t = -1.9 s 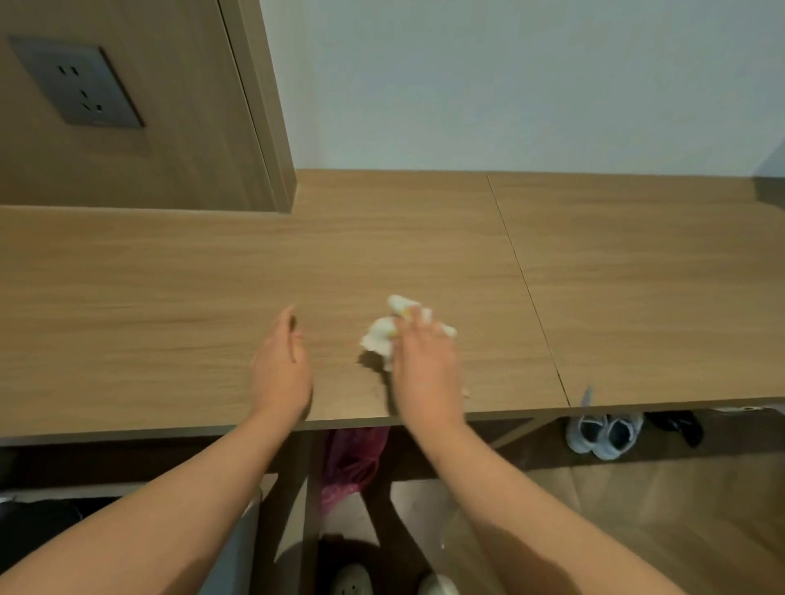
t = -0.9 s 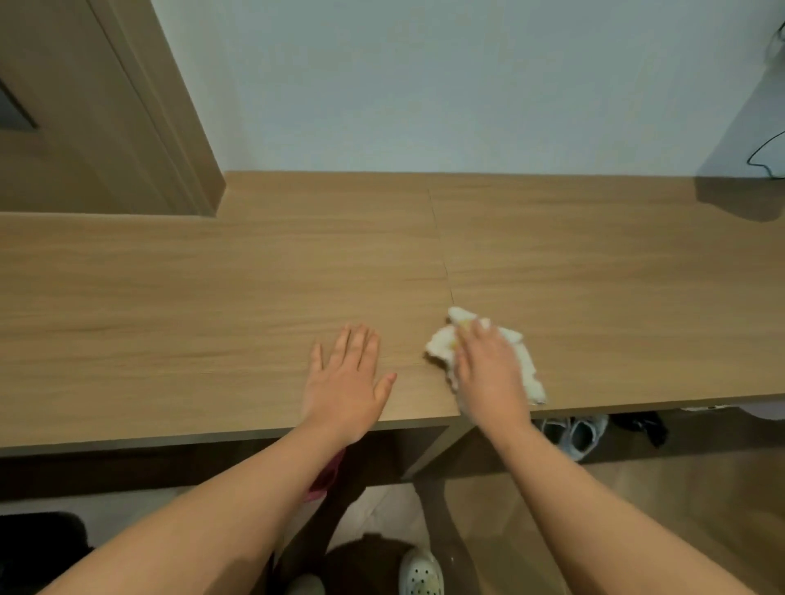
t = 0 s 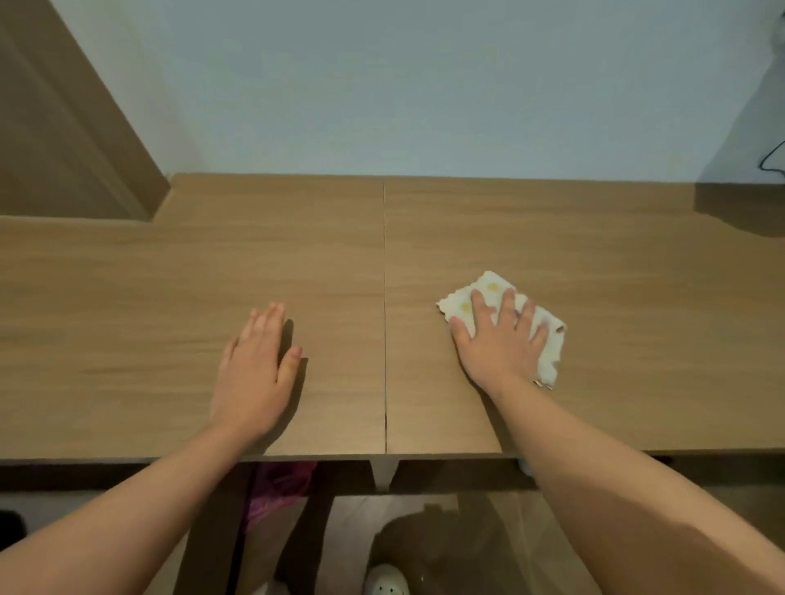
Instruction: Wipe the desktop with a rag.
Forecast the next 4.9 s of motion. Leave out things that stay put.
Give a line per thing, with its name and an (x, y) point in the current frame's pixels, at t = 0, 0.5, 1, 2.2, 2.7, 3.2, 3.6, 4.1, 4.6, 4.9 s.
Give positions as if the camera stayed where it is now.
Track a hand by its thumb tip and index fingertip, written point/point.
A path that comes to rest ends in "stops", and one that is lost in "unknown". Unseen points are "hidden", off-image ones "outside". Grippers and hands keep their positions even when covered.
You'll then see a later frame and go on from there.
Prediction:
white polka-dot rag: (504, 326) (430, 307) (374, 315) (373, 286) (250, 318) (261, 263) (218, 209) (250, 265) (324, 317) (264, 404)
left hand: (296, 342)/(281, 300) (192, 337)/(178, 304) (153, 362)/(151, 332) (92, 348)/(82, 318) (65, 351)/(80, 316) (57, 343)/(46, 315) (54, 345)/(44, 313) (61, 343)/(51, 317) (126, 369)/(110, 333) (138, 416)/(154, 359)
right hand: (459, 316)/(478, 291) (394, 300)/(400, 271) (342, 322)/(335, 295) (334, 272)/(347, 249) (227, 332)/(201, 312) (220, 263)/(223, 247) (178, 215)/(181, 197) (225, 285)/(219, 277) (310, 335)/(284, 311) (230, 440)/(189, 408)

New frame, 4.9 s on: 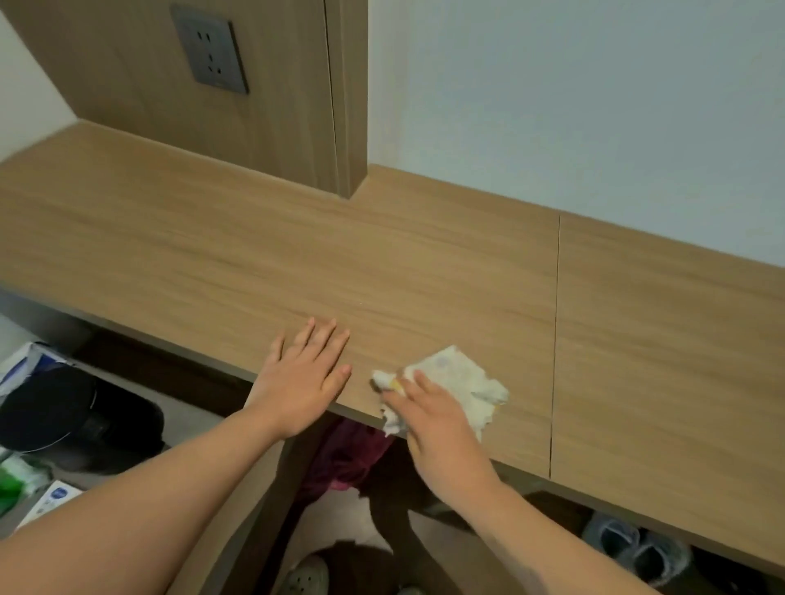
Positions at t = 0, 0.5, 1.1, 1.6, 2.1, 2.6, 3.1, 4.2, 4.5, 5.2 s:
white polka-dot rag: (444, 390) (421, 297) (298, 357) (381, 307) (295, 217) (273, 324) (439, 426) outside (728, 449) outside
left hand: (346, 364)/(346, 318) (215, 305)/(215, 274) (196, 302)/(199, 270) (170, 278)/(170, 250) (163, 275)/(164, 246) (213, 302)/(219, 271) (362, 389)/(367, 342) (626, 472)/(611, 416) (706, 394)/(674, 404) outside
right hand: (406, 413)/(379, 371) (379, 287)/(390, 265) (277, 418)/(245, 378) (351, 293)/(372, 272) (260, 214)/(274, 198) (234, 331)/(244, 299) (397, 432)/(407, 386) outside (698, 466)/(737, 385) outside

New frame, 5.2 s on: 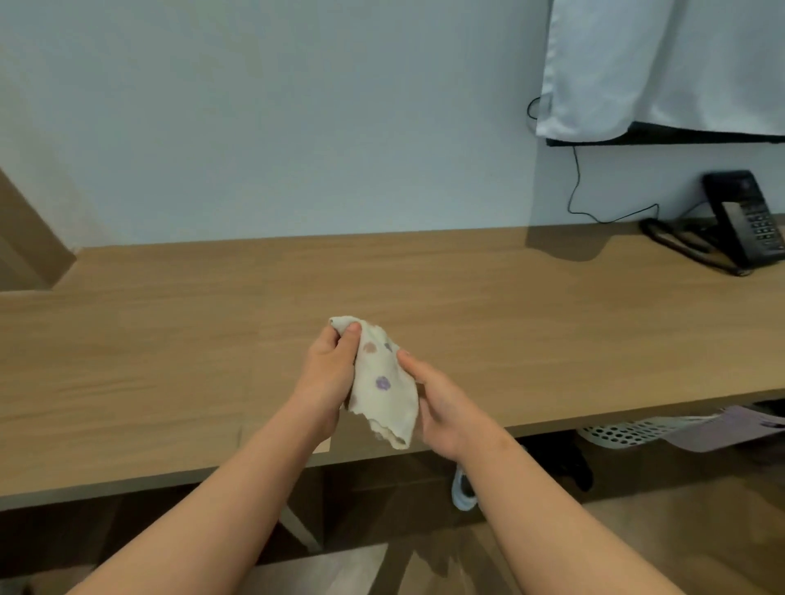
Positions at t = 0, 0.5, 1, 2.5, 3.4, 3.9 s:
white polka-dot rag: (380, 380) (648, 379) (771, 291) outside outside outside
left hand: (356, 322)/(370, 326) (573, 333)/(581, 341) (717, 276)/(704, 280) outside outside outside
right hand: (392, 354)/(376, 358) (624, 386)/(606, 361) (744, 300)/(740, 277) outside outside outside

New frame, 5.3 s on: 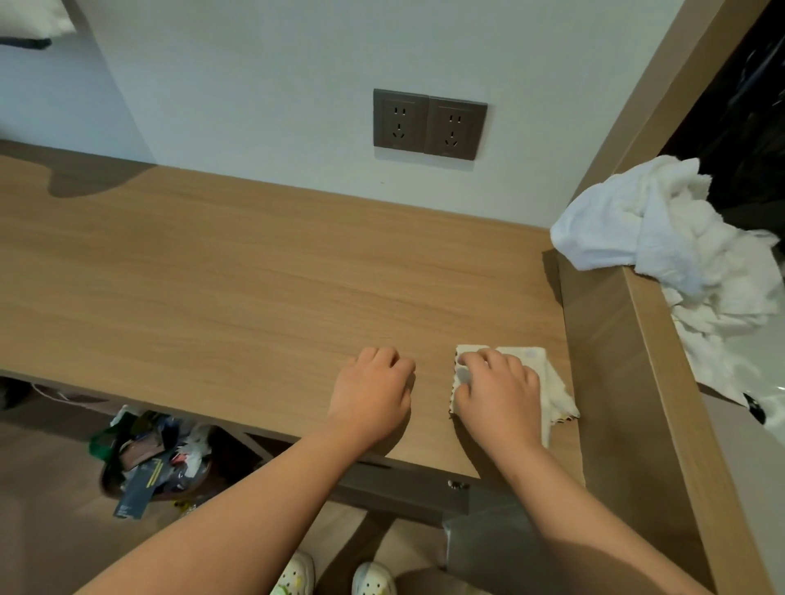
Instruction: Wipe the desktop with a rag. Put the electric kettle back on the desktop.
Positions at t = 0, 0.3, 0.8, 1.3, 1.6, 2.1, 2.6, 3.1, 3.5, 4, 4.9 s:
white polka-dot rag: (513, 391) (496, 393) hidden hidden hidden hidden hidden hidden hidden hidden hidden
left hand: (411, 373)/(414, 354) (300, 364)/(303, 341) outside outside outside outside outside outside outside outside outside
right hand: (466, 373)/(457, 347) (323, 362)/(317, 331) outside outside outside outside outside outside outside outside outside

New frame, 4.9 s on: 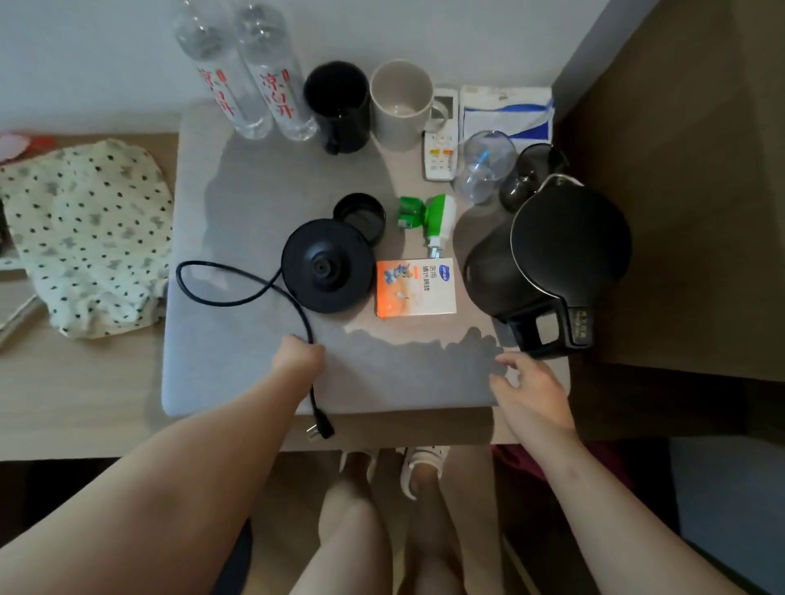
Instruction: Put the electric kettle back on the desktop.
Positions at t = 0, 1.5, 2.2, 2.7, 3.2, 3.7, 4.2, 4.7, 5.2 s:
black electric kettle: (548, 260) (546, 260) (565, 259) outside hidden hidden hidden hidden hidden
round black kettle base with power cord: (328, 265) (352, 207) (363, 209) (759, 182) hidden hidden hidden hidden hidden
left hand: (312, 352)/(308, 358) (353, 226)/(346, 268) (332, 232)/(329, 226) (609, 128)/(616, 145) unknown
right hand: (491, 371)/(495, 351) (537, 328)/(551, 314) (552, 333)/(559, 318) outside unknown

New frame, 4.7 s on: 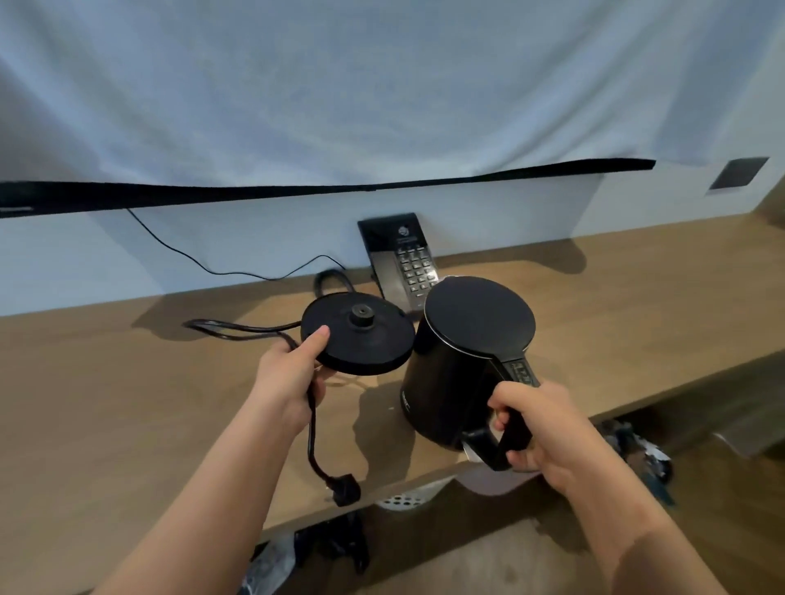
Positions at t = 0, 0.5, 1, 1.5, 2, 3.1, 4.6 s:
black electric kettle: (466, 361) (614, 295) (683, 258) (753, 247) (771, 236) (777, 209) outside
round black kettle base with power cord: (357, 331) (532, 276) (608, 253) (688, 263) (701, 249) (697, 230) (775, 209)
left hand: (327, 331)/(322, 342) (504, 282)/(498, 288) (587, 264)/(582, 271) (672, 277)/(669, 280) (686, 261)/(681, 265) (679, 243)/(693, 249) outside
right hand: (484, 401)/(493, 398) (635, 324)/(644, 322) (706, 282)/(713, 278) (772, 264)/(779, 261) outside outside outside

